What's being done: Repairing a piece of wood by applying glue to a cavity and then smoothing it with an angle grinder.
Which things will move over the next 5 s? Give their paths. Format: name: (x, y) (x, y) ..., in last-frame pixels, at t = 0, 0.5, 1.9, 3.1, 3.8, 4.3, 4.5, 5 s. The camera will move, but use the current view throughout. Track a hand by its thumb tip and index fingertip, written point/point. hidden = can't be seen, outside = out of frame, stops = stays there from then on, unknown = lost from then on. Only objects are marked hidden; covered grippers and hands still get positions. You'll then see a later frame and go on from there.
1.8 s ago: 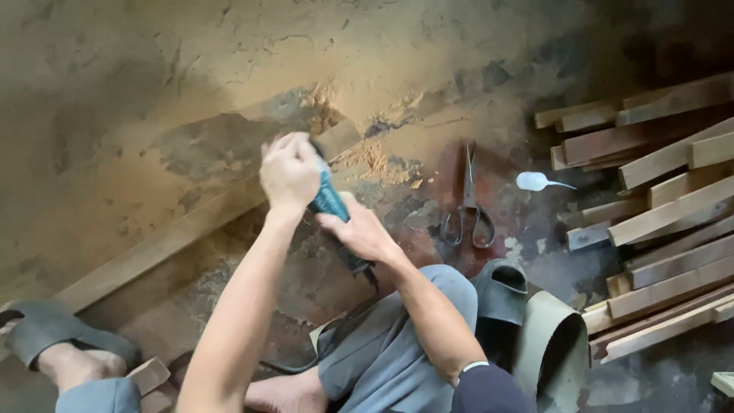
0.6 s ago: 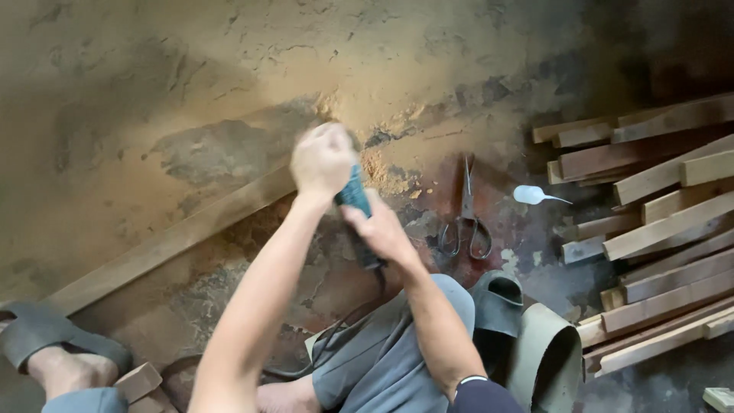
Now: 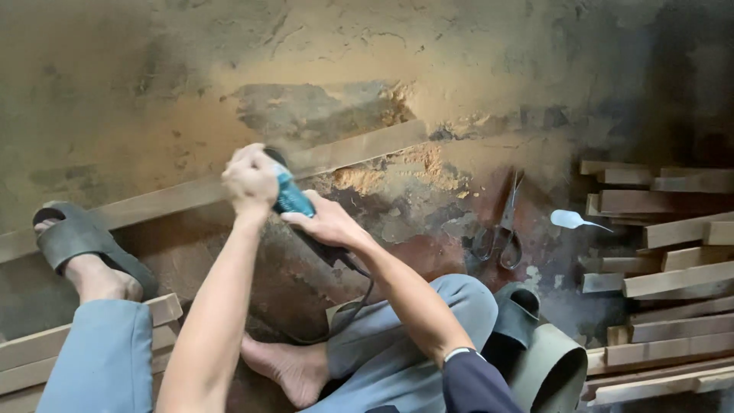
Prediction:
teal angle grinder: (292, 198) (424, 182) (350, 199) (423, 181) (257, 214) (413, 185) (377, 194) (374, 204)
left hand: (264, 150)/(271, 146) (426, 119)/(426, 127) (330, 141)/(337, 144) (430, 117)/(429, 116) (234, 191)/(257, 198) (419, 159)/(411, 172) (373, 171)/(371, 182) (364, 181)/(365, 187)
right hand: (292, 215)/(306, 199) (410, 190)/(413, 189) (342, 213)/(354, 199) (410, 192)/(415, 187) (248, 232)/(264, 211) (400, 193)/(401, 190) (361, 209)/(368, 201) (362, 220)/(376, 208)

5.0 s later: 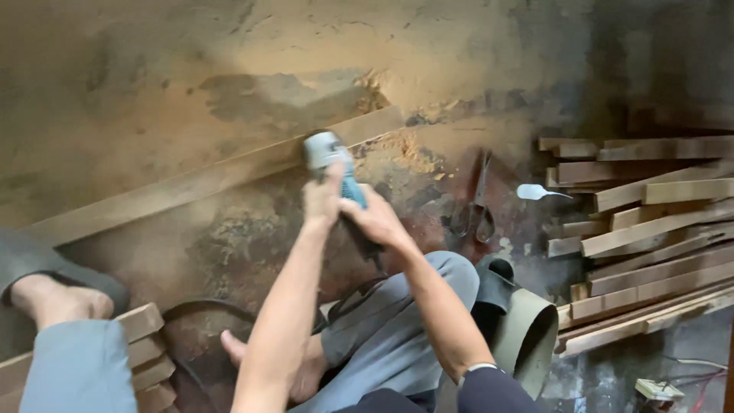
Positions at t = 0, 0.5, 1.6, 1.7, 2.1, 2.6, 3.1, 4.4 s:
teal angle grinder: (349, 188) (378, 177) (370, 178) (328, 189) (380, 182) (372, 175) (397, 168) (385, 161)
left hand: (337, 166)/(336, 174) (375, 152)/(371, 159) (361, 154)/(359, 162) (314, 163)/(319, 172) (376, 158)/(371, 169) (370, 152)/(366, 160) (400, 143)/(392, 156) (385, 137)/(379, 146)
right hand: (340, 203)/(351, 192) (369, 186)/(373, 183) (362, 191)/(368, 184) (323, 201)/(332, 187) (373, 195)/(379, 190) (364, 188)/(369, 187) (387, 177)/(386, 178) (379, 170)/(379, 172)

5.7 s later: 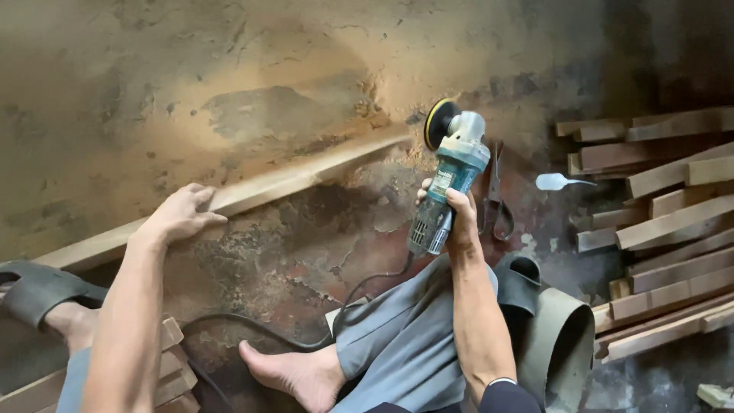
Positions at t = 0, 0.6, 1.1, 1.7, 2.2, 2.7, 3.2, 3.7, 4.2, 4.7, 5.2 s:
teal angle grinder: (451, 176) (362, 198) (366, 192) (334, 194) (329, 196) (338, 195) (334, 197) (321, 198) (317, 207) (385, 185) (393, 185)
long wooden plank: (218, 204) (212, 196) (212, 194) (207, 200) (205, 200) (203, 200) (207, 199) (205, 201) (212, 197) (214, 198) (216, 193)
left hand: (225, 219)/(215, 190) (203, 211)/(199, 190) (206, 208)/(201, 191) (212, 210)/(206, 192) (212, 208)/(206, 191) (212, 207)/(207, 193) (213, 209)/(206, 192) (212, 207)/(206, 193) (218, 208)/(207, 192) (233, 208)/(214, 185) (235, 211)/(212, 186)
right hand: (451, 193)/(434, 177) (346, 215)/(357, 198) (349, 201)/(358, 194) (321, 199)/(333, 193) (317, 200)/(328, 195) (325, 200)/(338, 194) (322, 202)/(334, 196) (311, 204)/(325, 198) (308, 213)/(323, 207) (371, 186)/(378, 183) (380, 188)/(385, 186)

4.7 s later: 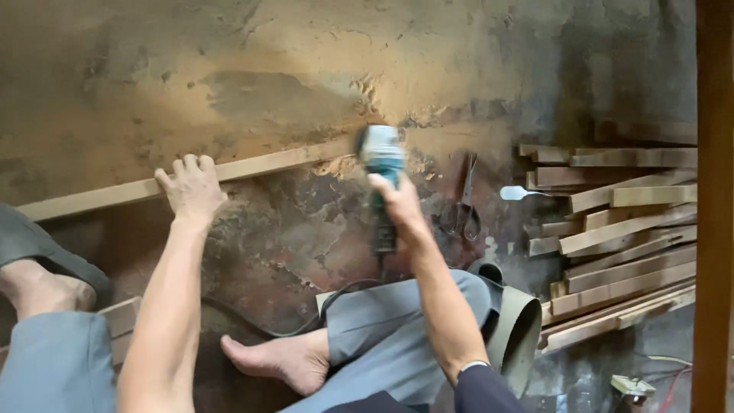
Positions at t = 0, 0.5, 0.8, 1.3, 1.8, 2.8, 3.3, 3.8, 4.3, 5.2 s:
teal angle grinder: (384, 179) (391, 180) (395, 176) (334, 186) (342, 186) (319, 192) (354, 183) (421, 174) (388, 185) (397, 182)
long wooden plank: (201, 177) (204, 172) (204, 176) (198, 178) (197, 180) (203, 177) (206, 175) (176, 187) stops
small white glue bottle: (513, 193) (513, 193) (513, 193) (513, 193) (513, 193) (513, 193) (513, 193) (513, 193) (513, 193) (380, 188)
left hand: (219, 189)/(203, 162) (220, 192)/(201, 163) (222, 191)/(202, 165) (215, 187)/(204, 168) (214, 187)/(203, 168) (218, 188)/(205, 165) (217, 187)/(205, 165) (264, 175)/(235, 140) (506, 208)/(502, 169) (388, 199)/(376, 185)
right hand: (372, 178)/(376, 178) (381, 180)/(382, 180) (384, 174)/(387, 174) (324, 189)/(333, 186) (332, 188)/(340, 186) (312, 193)/(323, 188) (345, 184)/(351, 180) (411, 175)/(411, 173) (386, 192)/(388, 191) (391, 186)/(391, 183)

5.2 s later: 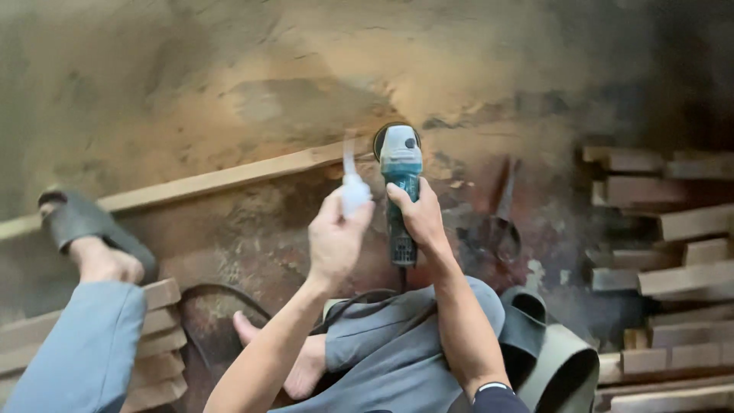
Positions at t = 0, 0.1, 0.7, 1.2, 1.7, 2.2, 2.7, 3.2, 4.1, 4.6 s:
teal angle grinder: (401, 185) (387, 189) (392, 185) (413, 176) (404, 176) (399, 181) (324, 195) (310, 189) (391, 183) (380, 193)
long wooden plank: (201, 184) (201, 184) (201, 184) (201, 184) (201, 184) (201, 184) (212, 180) (209, 180) (220, 178) (225, 179)
small white glue bottle: (354, 194) (317, 206) (307, 200) (307, 197) (306, 198) (276, 191) (182, 160) (178, 160) (190, 157) (191, 157)
left hand: (369, 206)/(363, 189) (329, 205)/(324, 197) (318, 196)/(311, 211) (318, 194)/(310, 210) (317, 195)/(308, 210) (287, 190)/(281, 194) (204, 161)/(179, 154) (203, 160)/(177, 154) (214, 160)/(185, 150) (214, 159)/(187, 153)
right hand: (390, 190)/(399, 186) (377, 193)/(387, 191) (383, 190)/(391, 185) (404, 178)/(409, 174) (396, 180)/(402, 177) (389, 180)/(395, 180) (311, 193)/(324, 193) (299, 189)/(313, 188) (379, 175)/(383, 183) (366, 190)/(374, 195)

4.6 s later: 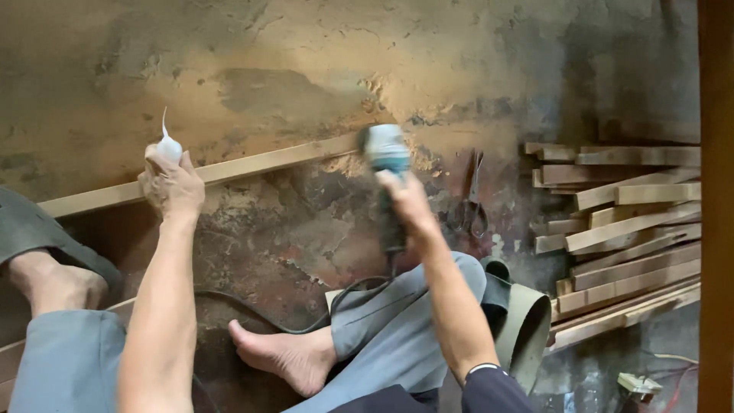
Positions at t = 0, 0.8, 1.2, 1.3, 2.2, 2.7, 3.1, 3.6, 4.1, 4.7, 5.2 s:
teal angle grinder: (390, 178) (397, 172) (351, 172) (383, 168) (372, 177) (420, 174) (354, 182) (394, 176) (413, 169) (423, 168) (415, 163)
small white glue bottle: (169, 150) (169, 148) (170, 148) (171, 148) (182, 105) (192, 106) stops
left hand: (188, 154)/(156, 147) (186, 152)/(154, 148) (189, 152)/(159, 143) (190, 151)/(157, 142) (197, 115)/(175, 100) (209, 182)/(191, 161) (194, 187)/(186, 170) (186, 190)/(179, 171) stops
right hand: (380, 174)/(381, 181) (389, 169)/(388, 171) (342, 171)/(346, 174) (368, 163)/(369, 169) (362, 174)/(364, 177) (406, 171)/(405, 174) (351, 183)/(356, 183) (389, 173)/(389, 175) (406, 166)/(404, 170) (414, 162)/(411, 166) (406, 159)/(403, 165)

